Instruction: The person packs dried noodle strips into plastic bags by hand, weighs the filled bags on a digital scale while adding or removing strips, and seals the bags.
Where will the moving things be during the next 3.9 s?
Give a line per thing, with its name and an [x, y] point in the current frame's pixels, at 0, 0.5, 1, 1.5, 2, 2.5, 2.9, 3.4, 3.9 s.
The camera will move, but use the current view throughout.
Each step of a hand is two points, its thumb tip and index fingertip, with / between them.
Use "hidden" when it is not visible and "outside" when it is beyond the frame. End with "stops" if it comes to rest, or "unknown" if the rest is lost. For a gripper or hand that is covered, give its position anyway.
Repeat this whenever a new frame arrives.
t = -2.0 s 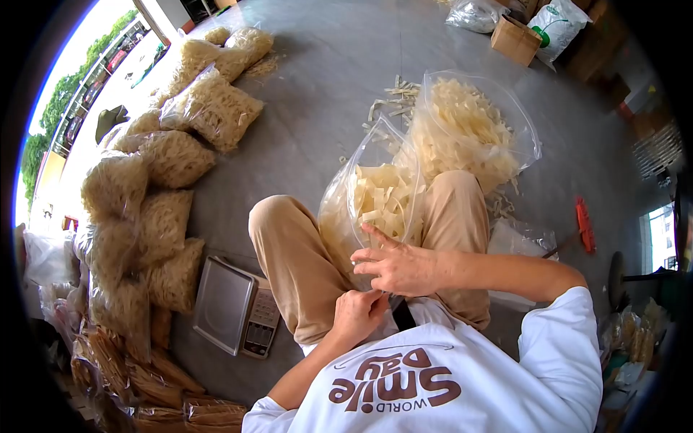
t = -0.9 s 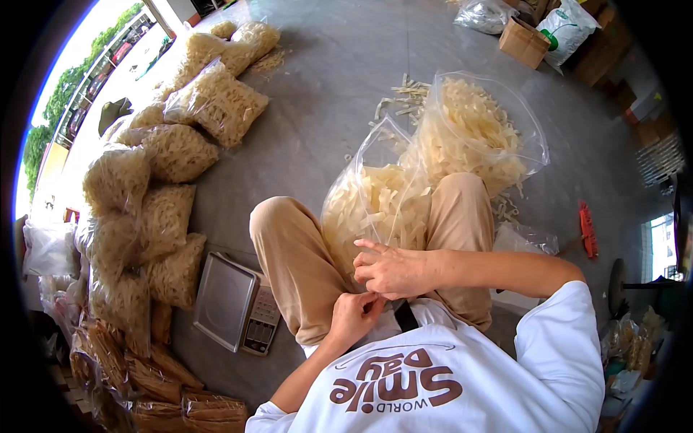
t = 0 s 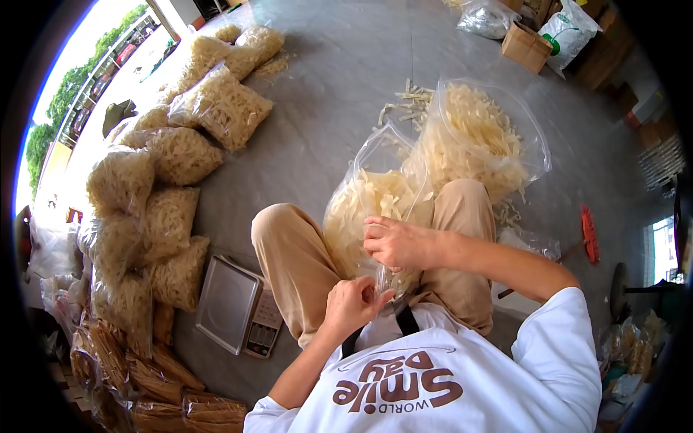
clear zip bag of noodle strips: [377, 211] [379, 214] [378, 211] [380, 208] [378, 209] [377, 208] [376, 218] [377, 211] [377, 228]
left hand: [387, 292]/[369, 298] [390, 294]/[383, 299] [391, 289]/[379, 299] [387, 275]/[380, 280] [389, 277]/[386, 279] [386, 275]/[377, 283] [384, 277]/[375, 286] [392, 249]/[384, 254] [390, 263]/[380, 273]
right hand: [389, 261]/[384, 255] [392, 273]/[387, 271] [392, 245]/[384, 241] [393, 258]/[384, 256] [392, 268]/[385, 267] [394, 255]/[384, 252] [395, 235]/[384, 234] [392, 238]/[385, 238] [390, 213]/[384, 212]

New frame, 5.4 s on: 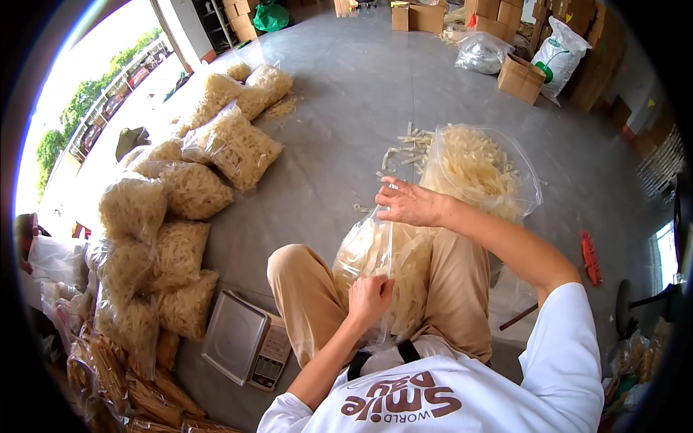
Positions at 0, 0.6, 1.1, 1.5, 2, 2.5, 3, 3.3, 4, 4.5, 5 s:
clear zip bag of noodle strips: [383, 265] [383, 263] [382, 264] [382, 265] [392, 264] [402, 266] [405, 270] [401, 267] [195, 118] [196, 128] [196, 128]
clear zip bag of noodle strips: [476, 175] [476, 175] [476, 175] [476, 175] [476, 175] [476, 175] [476, 175] [476, 175] [476, 175] [476, 175] [467, 196]
left hand: [392, 282]/[383, 290] [391, 281]/[381, 291] [391, 286]/[383, 295] [391, 287]/[384, 296] [391, 288]/[385, 295] [382, 294]/[375, 283] [349, 300]/[375, 302] [331, 298]/[354, 288] [215, 132]/[192, 125] [325, 182]/[309, 152] [438, 165]/[414, 152]
right hand: [394, 211]/[386, 215] [398, 179]/[392, 178] [388, 177]/[403, 183] [392, 198]/[403, 201] [396, 185]/[399, 189] [397, 204]/[393, 211] [407, 200]/[402, 212] [357, 198]/[356, 213] [304, 148]/[287, 127] [508, 217]/[503, 205] [535, 190]/[546, 191]

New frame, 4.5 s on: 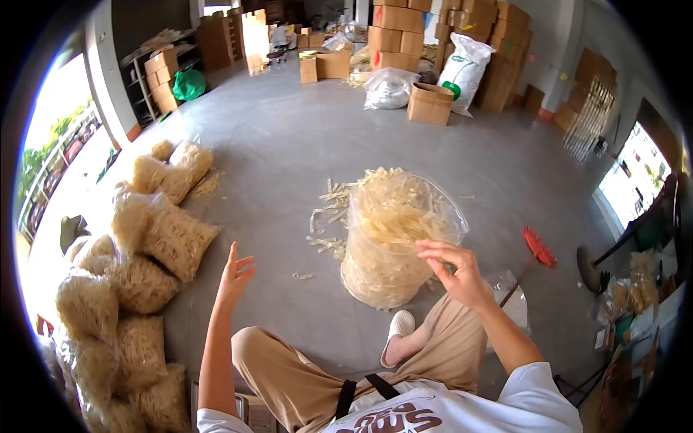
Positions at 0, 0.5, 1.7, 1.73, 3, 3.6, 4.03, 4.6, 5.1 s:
clear zip bag of noodle strips: [393, 244] [390, 242] [224, 282] [210, 287] [176, 421] [176, 419] [174, 416] [168, 419] [168, 419]
left hand: [256, 267]/[235, 240] [357, 226]/[332, 217] [111, 293]/[120, 301] [105, 305]/[115, 313] unknown
right hand: [431, 263]/[422, 254] [459, 215]/[470, 211] [237, 186]/[232, 198] [223, 194]/[219, 206] [134, 373]/[143, 380] [138, 369]/[147, 371] [163, 347]/[163, 343] [247, 286]/[242, 280] [348, 302]/[350, 279]

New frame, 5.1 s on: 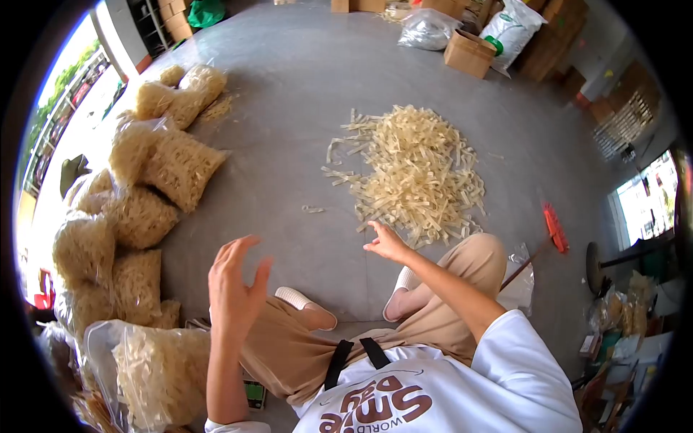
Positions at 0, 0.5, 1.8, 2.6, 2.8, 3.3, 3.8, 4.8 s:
handful of dried noodle strips: hidden hidden [379, 195] [393, 191] [385, 182] [129, 229] [79, 379] [76, 372]
left hand: [259, 260]/[253, 239] [378, 232]/[359, 220] [383, 200]/[375, 201] [398, 192]/[390, 177] [388, 182]/[379, 165] [122, 239]/[109, 219] [87, 383]/[77, 374] [93, 378]/[89, 376]
right hand: [363, 248]/[368, 221] [414, 221]/[430, 195] [378, 215]/[375, 197] [454, 190]/[464, 163] [452, 197]/[465, 173] [445, 206]/[447, 176] [427, 200]/[422, 171] [423, 198]/[416, 174]

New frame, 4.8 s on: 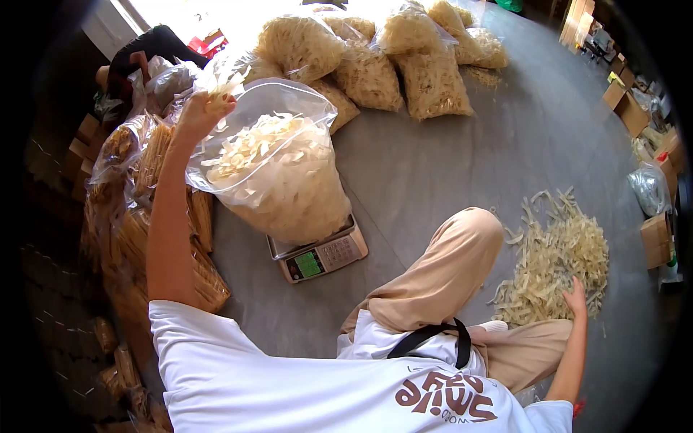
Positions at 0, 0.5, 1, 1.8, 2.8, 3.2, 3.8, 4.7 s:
small bunch of dried noodle strips: hidden hidden hidden hidden hidden hidden [536, 290] [295, 64]
left hand: [232, 105]/[227, 101] [235, 100]/[233, 96] [232, 126]/[233, 117] [250, 100]/[248, 98] [474, 233]/[486, 208] [479, 233]/[488, 210] [486, 236]/[496, 215] [479, 246]/[482, 223]
right hand: [562, 294]/[574, 275] [563, 293]/[574, 274] [561, 293]/[572, 275] [562, 295]/[572, 275] [500, 309]/[515, 312] [498, 305]/[520, 314] [536, 291]/[537, 292] [300, 67]/[299, 63]

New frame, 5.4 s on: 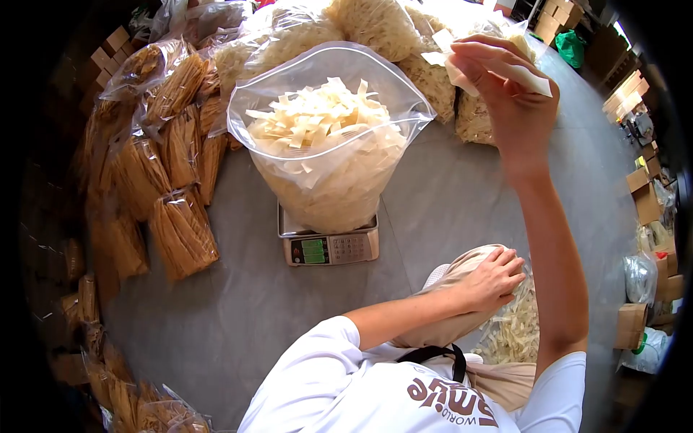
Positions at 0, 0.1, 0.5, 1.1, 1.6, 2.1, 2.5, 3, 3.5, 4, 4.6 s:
clear zip bag of noodle strips: [327, 146] [327, 146] [327, 146] [327, 146] [327, 146] [327, 146] [324, 144] [334, 153] [472, 179] [523, 238] [515, 238]
left hand: [512, 299]/[519, 278] [511, 299]/[518, 279] [510, 299]/[520, 278] [514, 294]/[521, 278] [512, 299]/[523, 278] [423, 237]/[436, 227] [247, 90]/[215, 72] [273, 85]/[274, 96] [484, 77]/[482, 84] [547, 180]/[543, 184] [545, 196]/[542, 202]
right hand: [462, 58]/[456, 46] [464, 62]/[457, 48] [458, 53]/[448, 34] [465, 86]/[452, 68] [483, 96]/[469, 85] [469, 118]/[464, 105] [438, 120]/[431, 94] [450, 170]/[450, 166] [571, 235]/[570, 232] [557, 314]/[557, 312] [501, 317]/[513, 315]

